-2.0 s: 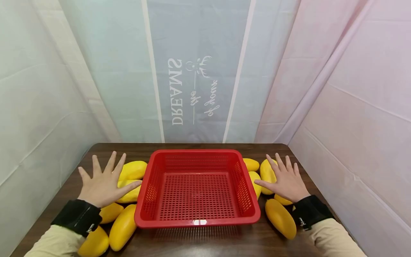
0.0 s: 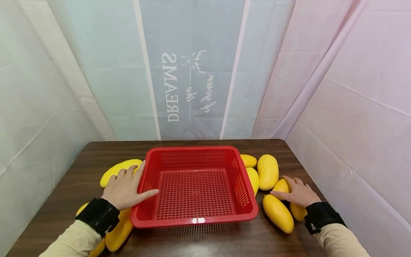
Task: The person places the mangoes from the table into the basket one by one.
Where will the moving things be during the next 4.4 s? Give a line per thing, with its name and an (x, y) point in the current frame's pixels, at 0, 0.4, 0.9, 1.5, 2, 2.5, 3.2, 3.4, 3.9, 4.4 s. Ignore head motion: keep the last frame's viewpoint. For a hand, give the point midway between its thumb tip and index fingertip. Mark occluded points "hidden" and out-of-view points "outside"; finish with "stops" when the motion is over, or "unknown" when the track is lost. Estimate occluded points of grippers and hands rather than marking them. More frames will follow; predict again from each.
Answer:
small yellow mango: (281, 188) (282, 188) (281, 188) (283, 183) (275, 175) (267, 174) (257, 171) (252, 169) (238, 165) (226, 163)
right hand: (284, 186) (283, 186) (284, 185) (285, 180) (277, 172) (269, 169) (258, 166) (253, 164) (236, 161) (223, 160)

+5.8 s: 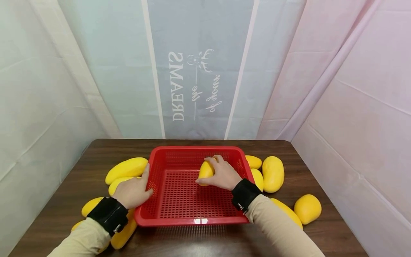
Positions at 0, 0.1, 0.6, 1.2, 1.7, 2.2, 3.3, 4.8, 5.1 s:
small yellow mango: (207, 173) (207, 173) (207, 176) (209, 177) (210, 180) (211, 181) stops
right hand: (204, 171) (203, 172) (205, 173) (206, 176) (207, 179) (206, 180) (210, 168) (242, 152) (249, 152)

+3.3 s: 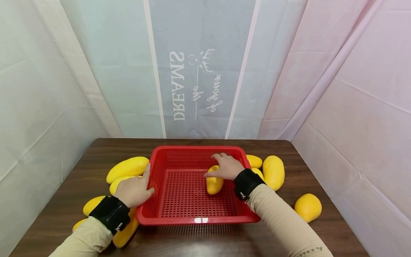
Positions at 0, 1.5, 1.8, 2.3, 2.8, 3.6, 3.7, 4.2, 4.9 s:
right hand: (211, 167) (243, 152) (250, 152) (255, 152) (261, 152) (274, 160) (276, 161) (278, 166) (279, 166)

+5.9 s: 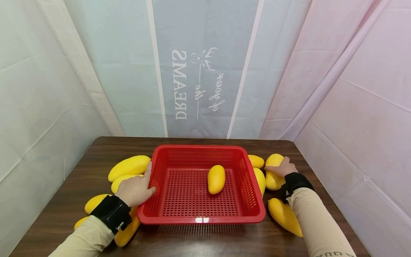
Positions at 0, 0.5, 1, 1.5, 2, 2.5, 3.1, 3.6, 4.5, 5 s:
large yellow mango: (275, 171) (276, 167) (276, 162) (276, 160) (275, 157) (272, 156) (268, 152) (262, 149) (252, 144) (235, 145)
right hand: (282, 166) (283, 160) (283, 156) (283, 154) (282, 150) (278, 148) (274, 145) (268, 140) (258, 134) (242, 137)

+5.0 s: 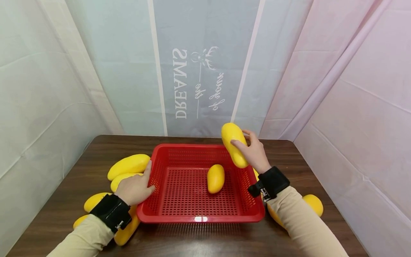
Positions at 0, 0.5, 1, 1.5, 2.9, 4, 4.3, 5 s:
large yellow mango: (235, 145) (221, 151) (214, 155) (209, 160) (181, 171) (183, 179) stops
right hand: (242, 136) (227, 142) (219, 146) (211, 152) (179, 164) (181, 174) (181, 173) (184, 158)

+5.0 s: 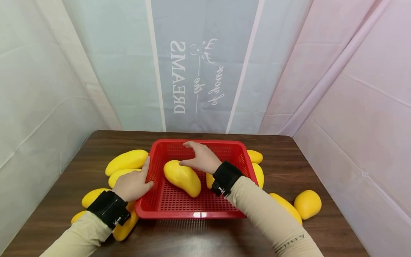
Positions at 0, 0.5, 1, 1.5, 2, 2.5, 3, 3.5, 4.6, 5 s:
right hand: (183, 155) (194, 151) (205, 147) (217, 143) (230, 142) (243, 141) (254, 144) (252, 151) stops

